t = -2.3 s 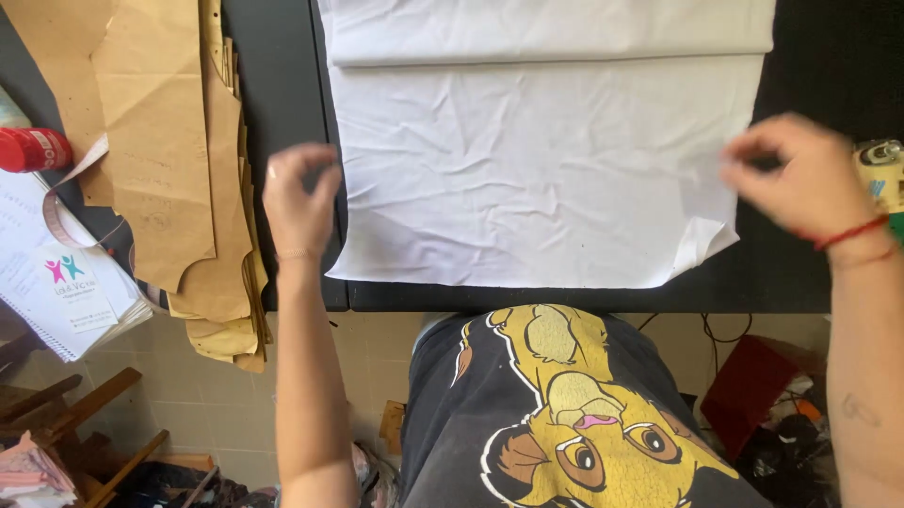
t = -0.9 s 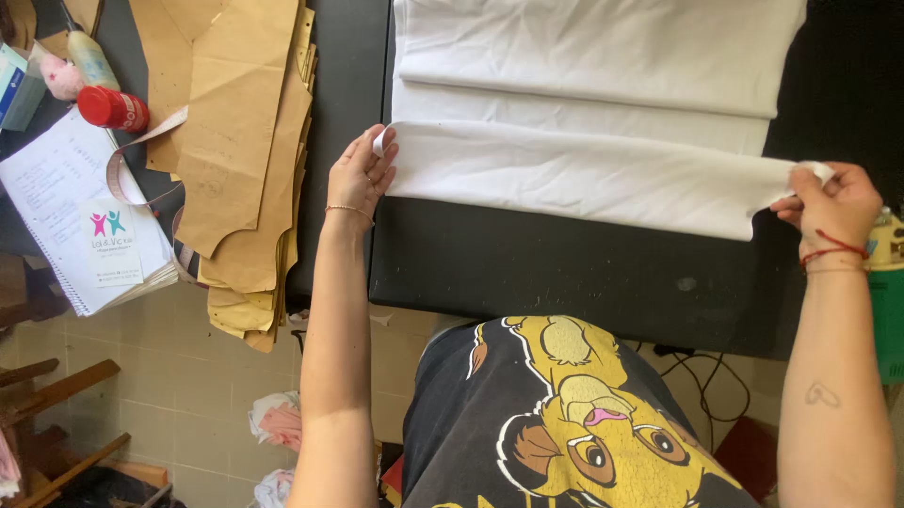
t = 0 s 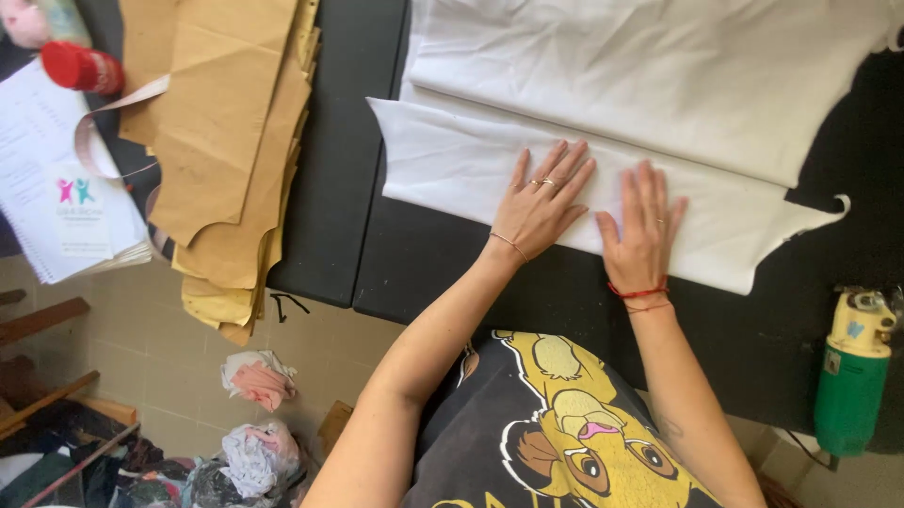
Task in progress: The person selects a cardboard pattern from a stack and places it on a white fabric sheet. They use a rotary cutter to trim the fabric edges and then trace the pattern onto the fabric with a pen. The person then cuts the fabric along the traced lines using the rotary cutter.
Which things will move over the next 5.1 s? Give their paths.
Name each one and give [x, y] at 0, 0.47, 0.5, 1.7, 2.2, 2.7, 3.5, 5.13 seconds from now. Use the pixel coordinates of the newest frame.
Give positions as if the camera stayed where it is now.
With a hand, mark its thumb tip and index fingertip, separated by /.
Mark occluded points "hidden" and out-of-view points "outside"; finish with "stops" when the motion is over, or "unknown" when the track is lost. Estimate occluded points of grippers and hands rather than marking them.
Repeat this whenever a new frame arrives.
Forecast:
white fabric sheet: [614, 120] [610, 100] [610, 100] [610, 100] [610, 100] [610, 100] [607, 106] [601, 159]
yellow cardboard pattern piece: hidden hidden hidden outside [416, 182] [566, 215] [586, 238] [586, 238]
stack of brown cardboard patterns: [226, 141] [226, 141] [226, 141] [112, 74] [180, 76] [219, 117] stops
left hand: [584, 204]/[592, 162] [370, 226]/[334, 203] [357, 224]/[318, 199] [70, 157]/[67, 112] [204, 201]/[169, 138] [351, 202]/[358, 190] [402, 196]/[385, 194] [440, 2]/outside
right hand: [605, 209]/[626, 174] [532, 240]/[527, 228] [511, 239]/[505, 228] [266, 125]/[263, 117] [561, 239]/[542, 234] [601, 256]/[595, 257] [739, 276]/[767, 279] [830, 148]/[829, 142]

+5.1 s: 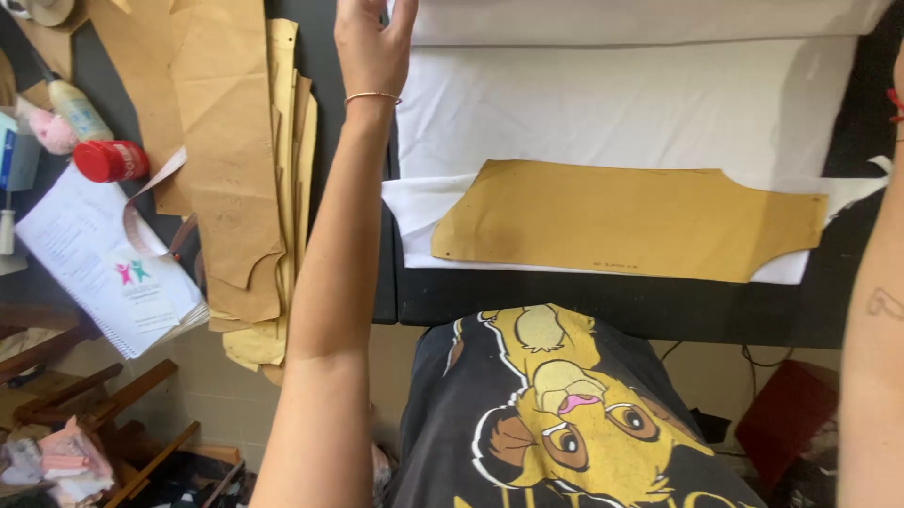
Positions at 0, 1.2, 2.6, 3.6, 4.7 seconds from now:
white fabric sheet: [621, 113] [614, 101] [606, 112] [630, 110] [604, 129]
yellow cardboard pattern piece: [629, 219] [629, 219] [618, 240] [659, 239] [601, 222]
left hand: [414, 3]/outside [397, 181]/[399, 166] [433, 242]/[427, 235] [439, 245]/[431, 234] [419, 247]/[410, 252]
right hand: [898, 31]/[896, 24] [840, 167]/[848, 155] [751, 248]/[763, 247] [758, 260]/[785, 254] [746, 243]/[757, 248]

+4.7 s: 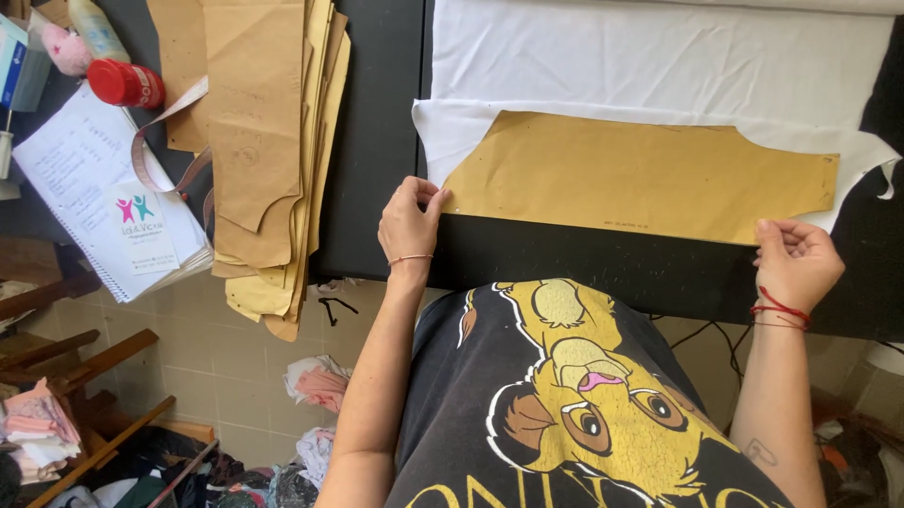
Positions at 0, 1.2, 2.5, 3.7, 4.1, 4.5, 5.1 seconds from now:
white fabric sheet: [650, 78] [668, 17] stops
stack of brown cardboard patterns: [266, 134] [180, 96] [338, 62] stops
blue pen: hidden [247, 49] [456, 119] [541, 84] [559, 98] [779, 121] [843, 145]
left hand: [445, 193]/[435, 198] [253, 167]/[223, 124] [470, 222]/[483, 205] [507, 232]/[528, 192] [531, 188]/[533, 129] [538, 194]/[543, 128] [703, 210]/[751, 169]
right hand: [767, 220]/[778, 225] [360, 153]/[356, 141] [454, 116]/[463, 97] [530, 87]/[535, 83] [551, 96]/[554, 93] [757, 115]/[764, 111] [828, 135]/[833, 136]

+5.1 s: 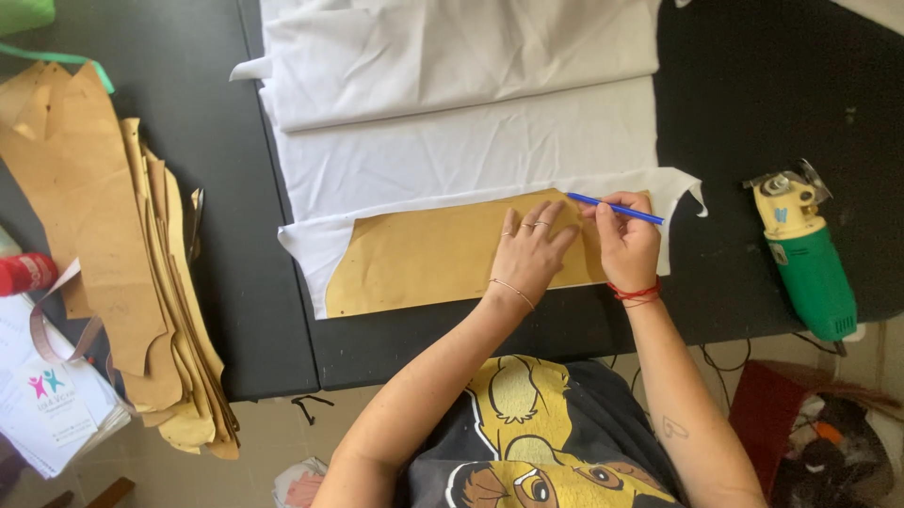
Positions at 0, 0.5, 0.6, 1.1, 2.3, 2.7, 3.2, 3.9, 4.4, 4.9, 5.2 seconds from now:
yellow cardboard pattern piece: [480, 251] [480, 251] [480, 251] [480, 251] [650, 233] outside [881, 240] stops
blue pen: [616, 207] [718, 218] [710, 233] [714, 283] [694, 267] stops
green electric rotary cutter: [802, 254] [802, 254] [802, 254] [802, 254] [802, 254] [802, 254] [807, 255] [701, 381] [635, 368] [625, 347] [623, 326]
left hand: [554, 268]/[573, 230] [616, 245]/[639, 232] [626, 240]/[651, 228] [628, 242]/[660, 233] [645, 240]/[647, 241] [756, 156]/[757, 84] [622, 293]/[628, 292] [607, 292]/[625, 290] [580, 283]/[599, 280] [576, 278]/[589, 278] [576, 276]/[585, 276]
right hand: [604, 200]/[609, 199] [705, 210]/[710, 209] [704, 225]/[709, 222] [712, 267]/[714, 266] [688, 315]/[721, 259] outside [831, 265]/[877, 243] [688, 379]/[689, 384] [604, 361]/[636, 351] [592, 327]/[627, 330] [590, 297]/[618, 314]

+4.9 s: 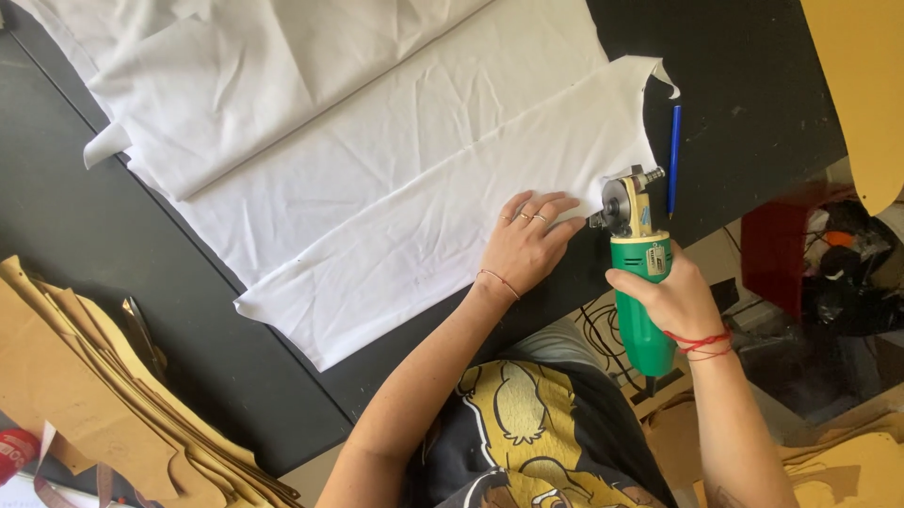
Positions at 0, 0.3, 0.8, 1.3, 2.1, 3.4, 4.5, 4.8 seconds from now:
green electric rotary cutter: [641, 275] [626, 253] [624, 219] [700, 234] [721, 189] [663, 109] [554, 181] [545, 143]
left hand: [565, 227]/[579, 222] [565, 226]/[575, 223] [564, 224]/[571, 223] [580, 211]/[585, 213] [619, 187]/[625, 165] [612, 198]/[611, 179] [489, 209]/[496, 202] [490, 214]/[496, 204]
right hand: [602, 275]/[638, 259] [589, 246]/[624, 247] [591, 190]/[621, 216] [671, 231]/[679, 217] [681, 186]/[687, 161] [703, 109]/[678, 74] [592, 160]/[593, 123] [618, 120]/[590, 81]

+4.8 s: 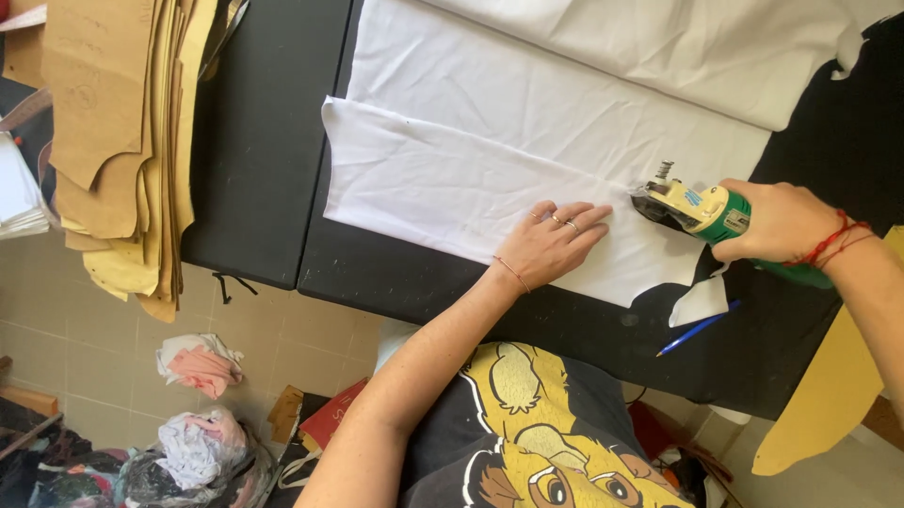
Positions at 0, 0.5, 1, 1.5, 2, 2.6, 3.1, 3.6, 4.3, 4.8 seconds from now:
green electric rotary cutter: [720, 219] [683, 198] [621, 180] [559, 161] [483, 133] [462, 77] [434, 89] [407, 110] [348, 139] [320, 157]
left hand: [587, 232]/[600, 229] [581, 231]/[592, 236] [567, 245]/[590, 243] [408, 220]/[413, 217] [381, 179]/[373, 152] [394, 215]/[404, 188] [399, 212]/[406, 186] [409, 217]/[412, 188] [413, 216]/[423, 198] [420, 215]/[426, 199]
right hand: [719, 259]/[719, 219] [681, 236]/[678, 194] [618, 218]/[617, 176] [557, 198]/[566, 160] [479, 171]/[495, 136] [486, 109]/[470, 79] [464, 112]/[442, 85] [430, 134]/[415, 103] [374, 158]/[356, 128] [348, 168]/[320, 146]

